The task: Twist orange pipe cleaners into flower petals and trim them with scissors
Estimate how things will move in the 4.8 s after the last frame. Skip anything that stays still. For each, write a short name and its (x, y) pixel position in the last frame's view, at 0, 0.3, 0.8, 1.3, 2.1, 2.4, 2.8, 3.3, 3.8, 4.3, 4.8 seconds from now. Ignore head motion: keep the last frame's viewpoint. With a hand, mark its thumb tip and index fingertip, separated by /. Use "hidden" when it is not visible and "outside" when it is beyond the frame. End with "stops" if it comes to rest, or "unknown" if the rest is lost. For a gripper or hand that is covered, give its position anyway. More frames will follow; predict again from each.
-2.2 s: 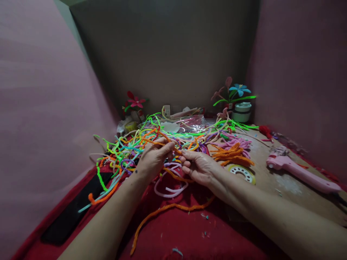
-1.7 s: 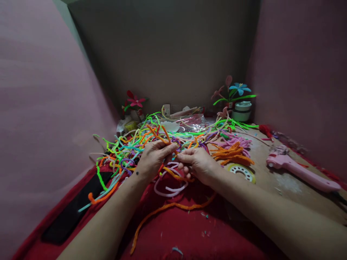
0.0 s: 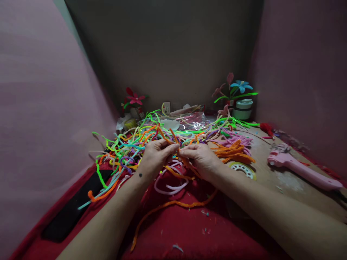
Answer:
small bunch of orange pipe cleaners: (178, 149) (179, 148) (177, 152) (178, 146) (176, 147) (179, 147) (179, 149) (179, 156) (179, 155) (175, 151) (177, 152)
left hand: (181, 146)/(177, 154) (178, 148)/(182, 148) (178, 155)/(177, 160) (177, 146)/(176, 146) (178, 146)/(172, 153) (177, 147)/(177, 150) (176, 148)/(173, 153) (176, 150)/(173, 155) (180, 147)/(177, 151) (173, 144)/(171, 150) (176, 145)/(173, 149)
right hand: (178, 153)/(182, 157) (181, 153)/(185, 157) (180, 156)/(183, 162) (183, 146)/(183, 152) (179, 151)/(181, 157) (180, 150)/(185, 158) (184, 146)/(184, 152) (177, 155)/(183, 164) (176, 150)/(181, 162) (174, 155)/(177, 164) (176, 155)/(178, 164)

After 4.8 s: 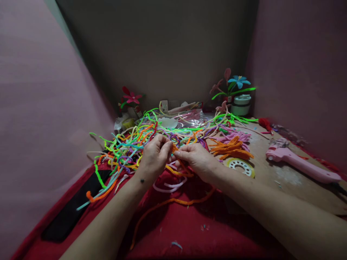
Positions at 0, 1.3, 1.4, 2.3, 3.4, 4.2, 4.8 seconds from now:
left hand: (173, 143)/(170, 147) (177, 145)/(174, 154) (178, 145)/(175, 152) (179, 146)/(175, 153) (178, 143)/(171, 150) (179, 145)/(173, 151) (175, 144)/(174, 153)

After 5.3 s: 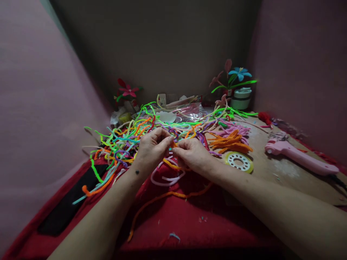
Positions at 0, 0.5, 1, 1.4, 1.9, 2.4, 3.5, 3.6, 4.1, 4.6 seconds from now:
small bunch of orange pipe cleaners: (174, 145) (174, 145) (183, 134) (182, 138) (180, 138) (178, 139) (180, 143) (179, 139) (180, 141) (178, 137)
left hand: (175, 139)/(171, 142) (175, 138)/(170, 141) (183, 149)/(187, 148) (184, 147)/(186, 149) (181, 147)/(184, 148) (177, 146)/(174, 150) (179, 148)/(181, 149) (180, 149)/(184, 147) (180, 146)/(182, 144) (179, 146)/(181, 147)
right hand: (173, 150)/(179, 160) (174, 152)/(179, 159) (180, 141)/(186, 143) (181, 147)/(183, 144) (180, 147)/(184, 142) (181, 146)/(183, 145) (184, 147)/(179, 148) stops

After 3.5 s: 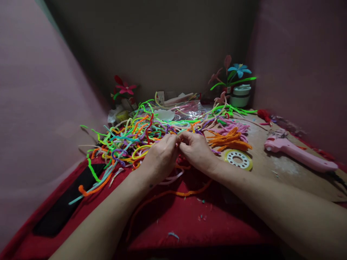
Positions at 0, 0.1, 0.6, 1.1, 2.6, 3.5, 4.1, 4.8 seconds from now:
left hand: (177, 146)/(179, 147) (178, 147)/(182, 145) (178, 144)/(181, 142) (178, 144)/(180, 145) (174, 145)/(171, 147) (178, 149)/(180, 139) (179, 148)/(182, 150) (181, 144)/(177, 151)
right hand: (182, 145)/(177, 146) (183, 144)/(178, 146) (182, 145)/(178, 145) (181, 144)/(178, 145) (176, 143)/(177, 148) (176, 141)/(183, 145) (177, 139)/(178, 138) (178, 136)/(181, 138)

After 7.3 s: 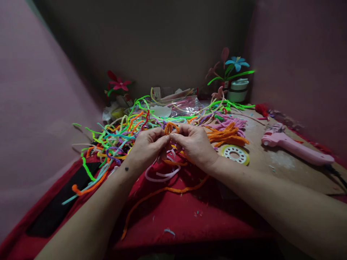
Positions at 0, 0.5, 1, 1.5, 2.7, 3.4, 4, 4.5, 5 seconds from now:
small bunch of orange pipe cleaners: (170, 129) (170, 129) (170, 131) (171, 131) (170, 132) (169, 133) (170, 132) (171, 134) (176, 133)
left hand: (174, 138)/(169, 145) (173, 139)/(168, 143) (171, 141)/(168, 145) (169, 141)/(170, 143) (166, 141)/(172, 137) (169, 139)/(175, 135) (171, 139)/(176, 136) (170, 143)/(180, 137) (170, 146)/(180, 129)
right hand: (172, 134)/(177, 140) (175, 135)/(176, 141) (177, 136)/(174, 140) (175, 136)/(178, 143) (170, 138)/(177, 150) (172, 137)/(173, 150) (174, 136)/(174, 146) (172, 137)/(173, 150) unknown

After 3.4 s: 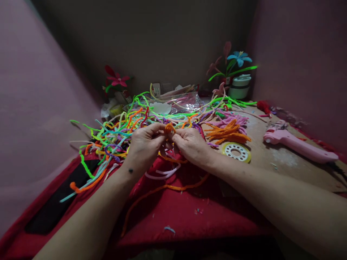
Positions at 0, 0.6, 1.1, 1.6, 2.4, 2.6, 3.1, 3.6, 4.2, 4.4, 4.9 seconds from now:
small bunch of orange pipe cleaners: (169, 129) (170, 128) (171, 131) (177, 130) (177, 130) (176, 130) (176, 131) (176, 131) (177, 132) (177, 131) (176, 128)
left hand: (169, 135)/(175, 132) (171, 136)/(176, 133) (170, 140)/(181, 134) (170, 143)/(180, 126) (168, 141)/(181, 131) (170, 142)/(180, 134) (169, 142)/(180, 135) (168, 142)/(178, 138) (169, 142)/(176, 138) (169, 141)/(176, 138) (171, 139)/(175, 141)

